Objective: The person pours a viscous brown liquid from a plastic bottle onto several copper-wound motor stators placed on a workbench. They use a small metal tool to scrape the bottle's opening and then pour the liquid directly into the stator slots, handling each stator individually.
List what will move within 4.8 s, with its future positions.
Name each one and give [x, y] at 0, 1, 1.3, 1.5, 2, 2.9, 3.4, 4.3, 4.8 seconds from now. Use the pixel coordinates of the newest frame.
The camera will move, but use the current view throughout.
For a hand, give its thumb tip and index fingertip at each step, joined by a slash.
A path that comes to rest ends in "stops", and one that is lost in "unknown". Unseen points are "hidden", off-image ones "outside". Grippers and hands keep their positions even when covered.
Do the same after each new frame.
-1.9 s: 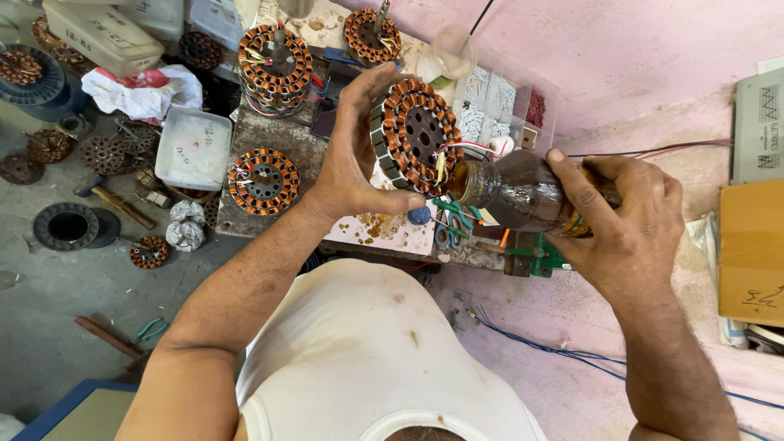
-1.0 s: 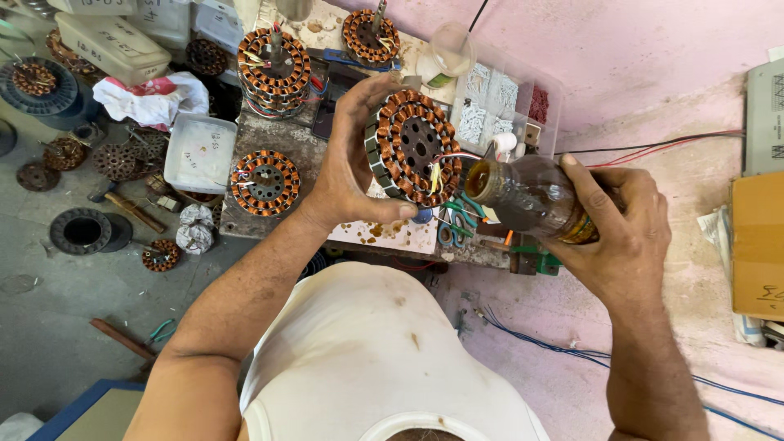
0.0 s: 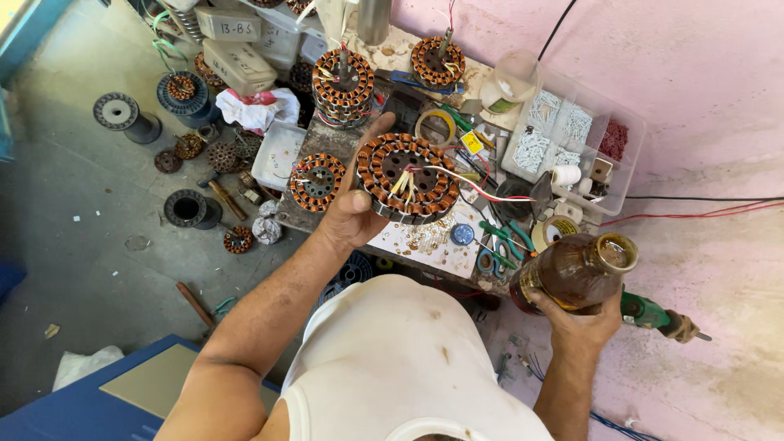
copper-wound motor stator: [407, 176] [376, 195] [376, 192] [381, 187] [431, 175] [425, 214] [421, 217] [438, 204] [448, 203]
bottle of brown varnish: [573, 272] [563, 263] [561, 263] [559, 271] [560, 292] [485, 251] [489, 239] [514, 230] [526, 223]
left hand: [366, 202]/[392, 118] [327, 212]/[363, 138] [331, 207]/[363, 141] [353, 206]/[361, 138] [436, 212]/[430, 134] [405, 260]/[420, 192] [418, 256]/[411, 189] [420, 234]/[424, 155] [432, 244]/[441, 145]
right hand: [528, 291]/[595, 255] [516, 282]/[578, 244] [515, 281]/[582, 241] [512, 288]/[581, 254] [514, 304]/[580, 276] [478, 283]/[505, 229] [476, 272]/[508, 214] [518, 269]/[531, 194] [546, 261]/[537, 191]

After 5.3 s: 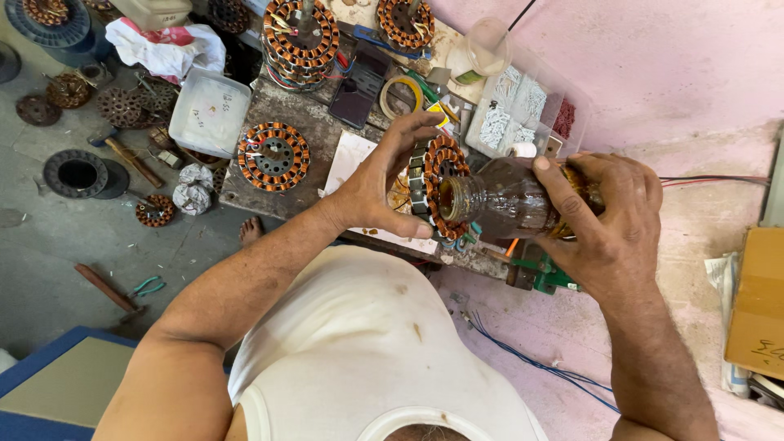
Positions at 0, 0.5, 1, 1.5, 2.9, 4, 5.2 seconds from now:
copper-wound motor stator: [437, 186] [445, 200] [452, 210] [454, 208] [450, 164] [455, 187] [468, 208]
bottle of brown varnish: [517, 198] [523, 186] [540, 181] [549, 185] [541, 208] [542, 181] [567, 170]
left hand: [424, 232]/[432, 116] [426, 248]/[446, 127] [429, 259]/[454, 134] [430, 257]/[460, 134] [434, 217]/[442, 94] [439, 236]/[454, 114] [445, 261]/[477, 134]
right hand: [527, 226]/[539, 167] [536, 214]/[547, 150] [540, 216]/[564, 148] [569, 216]/[575, 152] [561, 242]/[565, 181] [559, 202]/[566, 148] [584, 196]/[600, 140]

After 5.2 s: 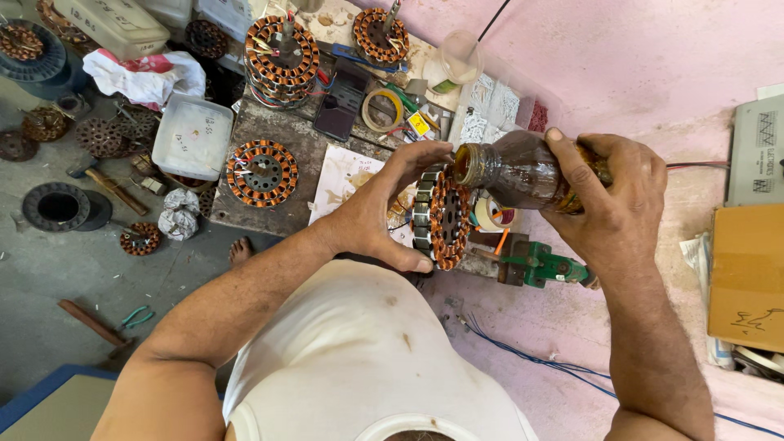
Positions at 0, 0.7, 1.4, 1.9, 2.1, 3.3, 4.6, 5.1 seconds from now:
copper-wound motor stator: [441, 216] [435, 193] [427, 163] [423, 153] [423, 153] [428, 172] [426, 188] [378, 175]
bottle of brown varnish: [529, 173] [533, 183] [527, 196] [524, 200] [523, 200] [517, 182] [501, 172] [466, 216]
left hand: [424, 268]/[443, 146] [416, 248]/[425, 124] [419, 216]/[410, 97] [420, 204]/[400, 93] [422, 204]/[401, 95] [435, 224]/[421, 113] [411, 243]/[411, 120] [361, 212]/[342, 105]
right hand: [547, 196]/[554, 144] [553, 210]/[553, 154] [550, 223]/[547, 169] [546, 228]/[544, 172] [544, 228]/[541, 174] [537, 202]/[539, 150] [499, 208]/[529, 141] [440, 242]/[483, 207]

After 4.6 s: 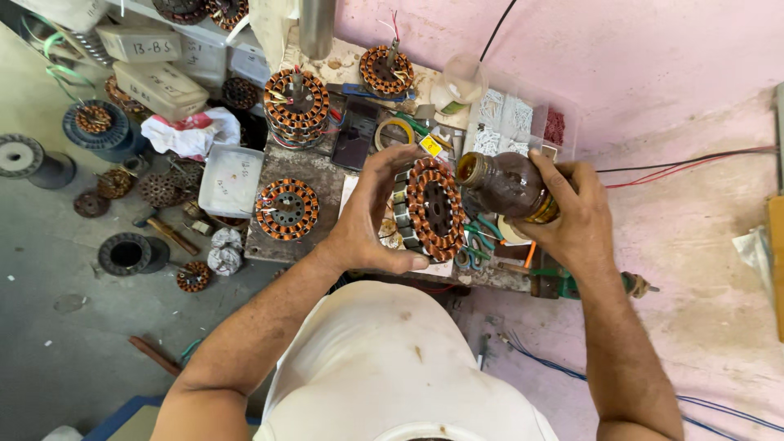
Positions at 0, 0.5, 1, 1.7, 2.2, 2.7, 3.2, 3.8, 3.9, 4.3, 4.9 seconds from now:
copper-wound motor stator: [429, 209] [384, 202] [368, 210] [393, 237] [403, 234] [405, 229] [381, 199] [405, 170] [406, 171] [392, 182] [385, 188]
bottle of brown varnish: [511, 186] [486, 233] [489, 246] [492, 255] [492, 258] [491, 263] [492, 266] [473, 263] [466, 258] [439, 218] [426, 212]
blue bottle cap: [436, 236] [436, 236] [436, 236] [436, 236] [436, 236] [436, 236] [436, 236] [436, 236] [436, 236] [430, 241] [423, 247]
left hand: [419, 263]/[409, 149] [367, 238]/[348, 143] [337, 247]/[336, 150] [356, 293]/[361, 152] [363, 291]/[370, 147] [368, 283]/[370, 151] [390, 237]/[369, 159] [415, 201]/[394, 138] [416, 202]/[395, 139] [404, 211]/[381, 149] [396, 219]/[371, 153]
right hand: [515, 222]/[534, 154] [463, 261]/[505, 222] [461, 273]/[512, 228] [462, 283]/[528, 228] [462, 283]/[523, 231] [459, 289]/[519, 237] [460, 293]/[533, 241] [447, 283]/[508, 238] [442, 275]/[500, 233] [417, 233]/[475, 191] [416, 258]/[439, 232]

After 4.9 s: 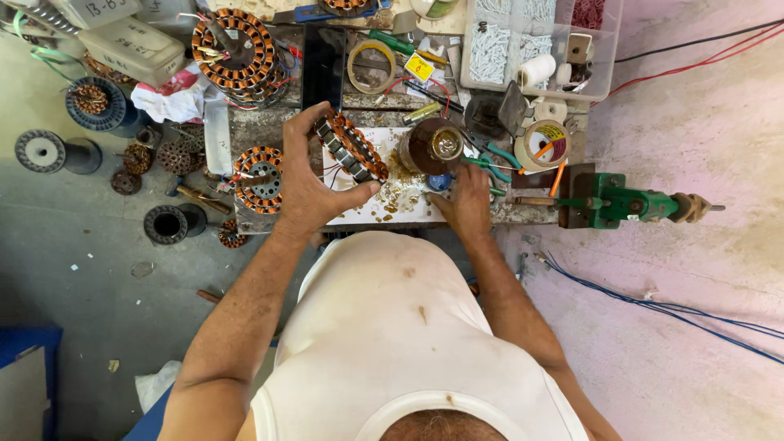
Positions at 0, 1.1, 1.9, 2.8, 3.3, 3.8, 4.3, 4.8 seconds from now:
copper-wound motor stator: [352, 148] [368, 171] [361, 171] [352, 153] [361, 147] [367, 106] outside outside
blue bottle cap: [439, 181] [444, 137] [459, 131] stops
clear plastic cup with green label: [435, 6] [435, 6] [435, 6] [435, 6] outside outside outside outside
left hand: [374, 185]/[323, 106] [384, 204]/[361, 134] [378, 204]/[350, 134] [374, 191]/[332, 112] [385, 188]/[332, 108] [392, 148]/[336, 62] outside outside
right hand: [430, 197]/[453, 164] [440, 171]/[426, 122] [427, 144]/[444, 86] [479, 62]/[491, 20] outside outside [528, 162]/[555, 117] [527, 180]/[550, 138]

